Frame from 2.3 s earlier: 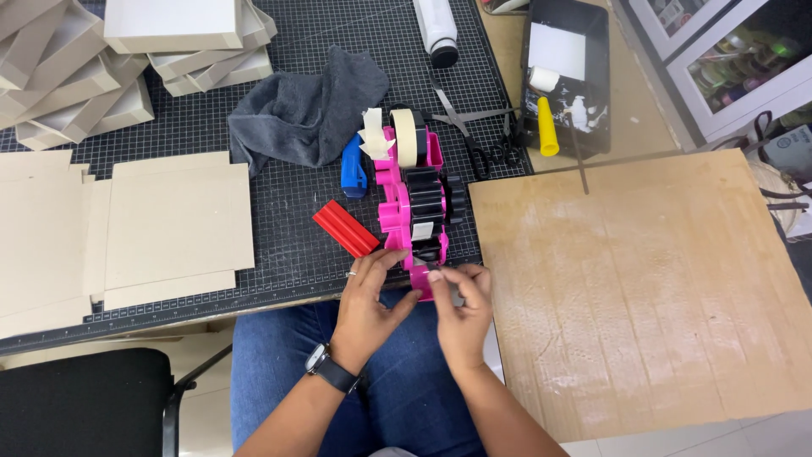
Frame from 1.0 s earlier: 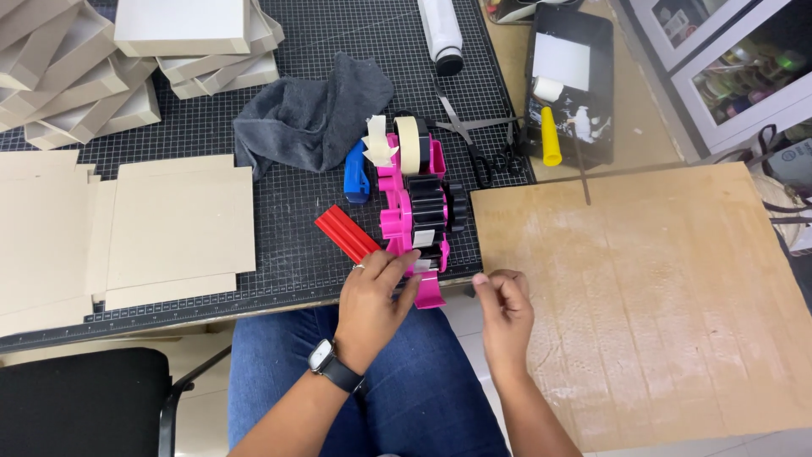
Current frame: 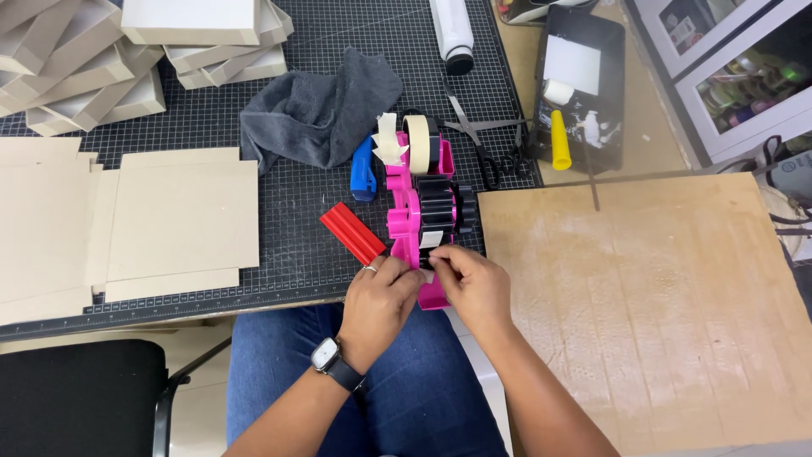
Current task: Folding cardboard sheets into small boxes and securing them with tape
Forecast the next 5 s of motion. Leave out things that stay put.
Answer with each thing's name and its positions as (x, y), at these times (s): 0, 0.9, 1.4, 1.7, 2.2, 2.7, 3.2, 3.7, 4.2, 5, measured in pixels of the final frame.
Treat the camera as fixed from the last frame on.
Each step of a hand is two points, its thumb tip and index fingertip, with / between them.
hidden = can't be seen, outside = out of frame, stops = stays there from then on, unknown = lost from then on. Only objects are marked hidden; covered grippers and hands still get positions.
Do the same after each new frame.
left hand: (419, 280)/(421, 281) (422, 284)/(417, 284) (425, 274)/(421, 271) (423, 272)/(423, 260) (422, 271)/(422, 256) (423, 272)/(419, 252) (420, 263)/(403, 245) (413, 250)/(403, 247) (395, 287)/(397, 289) (431, 318)/(401, 263)
right hand: (435, 260)/(432, 255) (438, 263)/(430, 261) (440, 264)/(430, 262) (437, 262)/(429, 260) (441, 269)/(430, 263) (447, 273)/(441, 270) (443, 279)/(439, 278) (440, 279)/(437, 280) (486, 262)/(485, 267) (470, 196)/(459, 178)

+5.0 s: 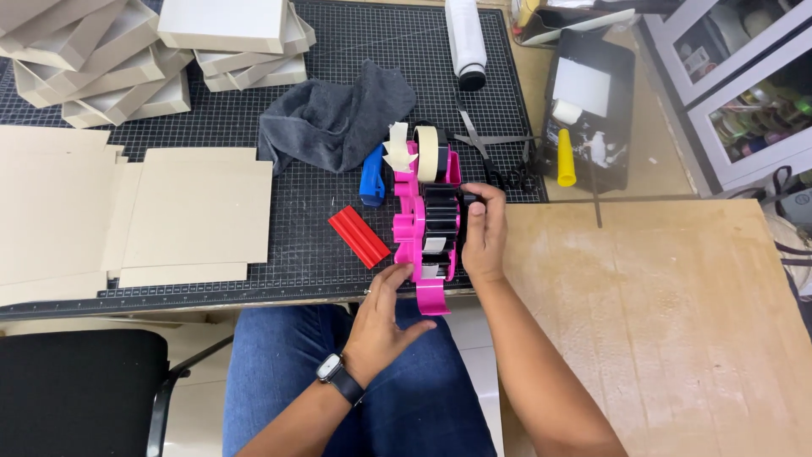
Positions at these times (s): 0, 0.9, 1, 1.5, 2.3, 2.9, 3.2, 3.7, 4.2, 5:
pink tape dispenser: (426, 217) (425, 218) (425, 219) (425, 212) (425, 208) (443, 190) stops
notched cardboard sheet, beige and white: (193, 216) (193, 216) (193, 216) (193, 216) (193, 216) (193, 216) (193, 216) (188, 215) (204, 214) (296, 254)
left hand: (435, 324)/(409, 268) (433, 315)/(411, 262) (432, 312)/(409, 260) (443, 287)/(407, 250) (441, 277)/(408, 248) (435, 259)/(424, 239) (311, 257)/(310, 261) (184, 264)/(165, 245) (141, 238)/(103, 224) (201, 282)/(200, 255)
right hand: (480, 206)/(470, 188) (467, 184)/(457, 196) (467, 185)/(457, 195) (465, 183)/(456, 192) (480, 198)/(464, 185) (495, 172)/(478, 167) (519, 197)/(518, 209) (440, 223)/(446, 221) (237, 211)/(279, 191) (347, 250)/(340, 228)

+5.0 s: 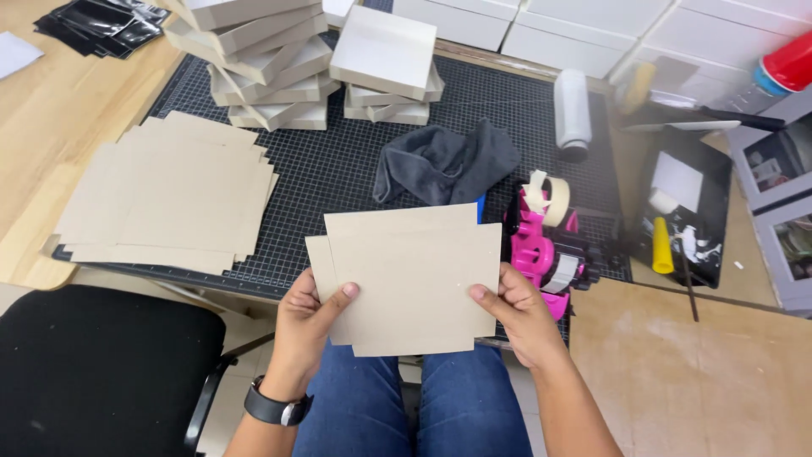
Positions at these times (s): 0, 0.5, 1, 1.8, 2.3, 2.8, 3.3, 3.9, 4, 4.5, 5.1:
notched cardboard sheet, beige and white: (406, 279) (432, 293) (422, 292) (437, 250) (426, 252) (427, 266) (432, 276) (410, 266) (405, 266) (401, 267) (397, 267)
thin dark-handled glue brush: (689, 278) (689, 278) (689, 278) (689, 278) (689, 278) (689, 278) (689, 278) (689, 278) (689, 278) (685, 265) (745, 271)
left hand: (350, 288)/(346, 263) (381, 302)/(376, 277) (367, 284)/(367, 284) (382, 249)/(383, 228) (377, 248)/(379, 226) (369, 255)/(368, 235) (454, 271)/(474, 224) (434, 262)/(462, 238) (428, 258)/(459, 231) (421, 253)/(458, 224) (419, 259)/(455, 229)
right hand: (475, 289)/(468, 267) (497, 300)/(493, 273) (489, 310)/(527, 259) (487, 264)/(482, 252) (472, 267)/(472, 246) (467, 279)/(480, 259) (469, 286)/(477, 262) (692, 316)/(730, 316) (703, 325)/(738, 304) (671, 267)/(698, 269) (753, 264)/(748, 262)

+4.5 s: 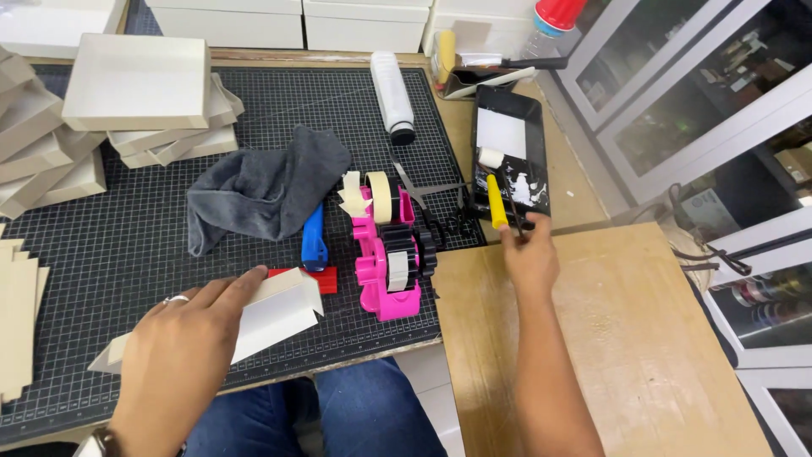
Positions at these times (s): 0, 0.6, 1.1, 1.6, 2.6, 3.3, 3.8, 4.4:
thin dark-handled glue brush: (518, 218) (557, 211) (565, 193) (565, 202) (434, 305) (430, 305) (428, 309) (438, 312)
left hand: (222, 316)/(255, 269) (224, 323)/(256, 274) (234, 313)/(256, 277) (247, 307)/(253, 273) (264, 317)/(246, 330) (266, 321)/(246, 334) stops
right hand: (504, 226)/(528, 218) (558, 205)/(555, 203) (564, 183)/(557, 194) (552, 193)/(553, 202) (436, 293)/(418, 294) (430, 292)/(416, 294) (429, 301)/(413, 298) (443, 302)/(425, 302)

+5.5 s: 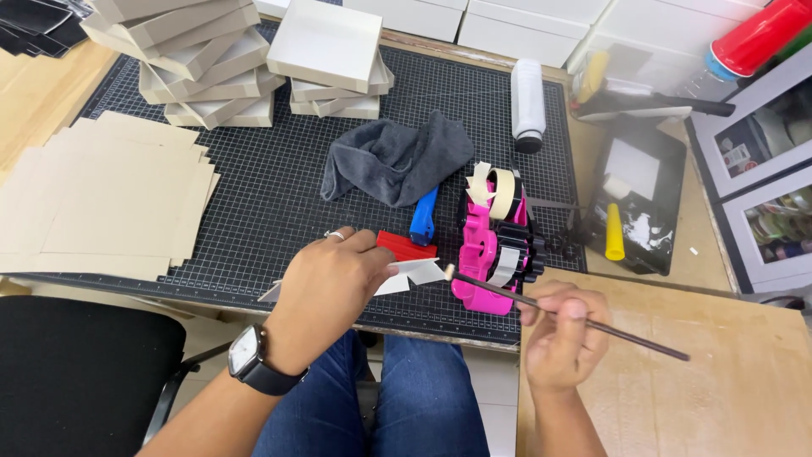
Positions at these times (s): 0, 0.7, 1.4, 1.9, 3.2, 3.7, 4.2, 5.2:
notched cardboard sheet, beige and white: (363, 278) (363, 279) (363, 279) (366, 276) (360, 256) (368, 259) stops
thin dark-handled glue brush: (568, 315) (572, 316) (568, 313) (642, 325) (564, 364) (452, 387) (455, 388) (458, 396)
left hand: (396, 272)/(375, 275) (394, 271)/(378, 275) (395, 271)/(378, 276) (393, 273)/(377, 274) (377, 215)/(373, 175) (385, 220)/(383, 179) stops
right hand: (573, 306)/(553, 304) (586, 308)/(561, 305) (579, 305)/(557, 304) (648, 310)/(623, 312) (607, 380)/(575, 364) (461, 395)/(447, 377) (459, 392)/(444, 375) (485, 422)/(463, 393)

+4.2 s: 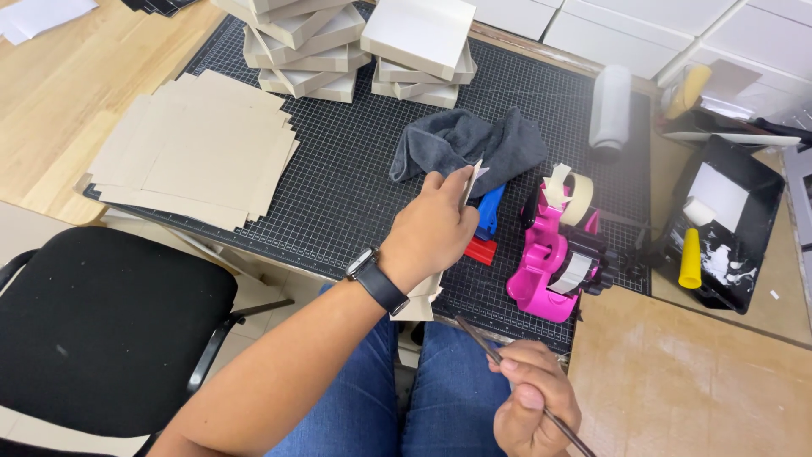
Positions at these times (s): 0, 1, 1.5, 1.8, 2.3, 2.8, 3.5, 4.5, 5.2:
notched cardboard sheet, beige and white: (440, 244) (440, 244) (440, 243) (441, 243) (440, 242) (442, 237) (445, 244) (436, 233) (378, 205)
thin dark-handled glue brush: (523, 382) (525, 390) (515, 399) (512, 392) (807, 364) (719, 284) stops
left hand: (466, 209)/(469, 169) (465, 210)/(469, 170) (466, 210)/(471, 169) (467, 211)/(470, 172) (464, 212)/(471, 169) (464, 206)/(468, 164) (467, 207)/(472, 169) (454, 200)/(458, 168) (384, 186)/(406, 181)
right hand: (529, 387)/(511, 368) (555, 421)/(528, 389) (554, 442)/(526, 404) (546, 434)/(516, 398) outside/(795, 338) (806, 340)/outside (426, 321)/(436, 297) (512, 152)/(547, 128) (468, 164)/(488, 155)

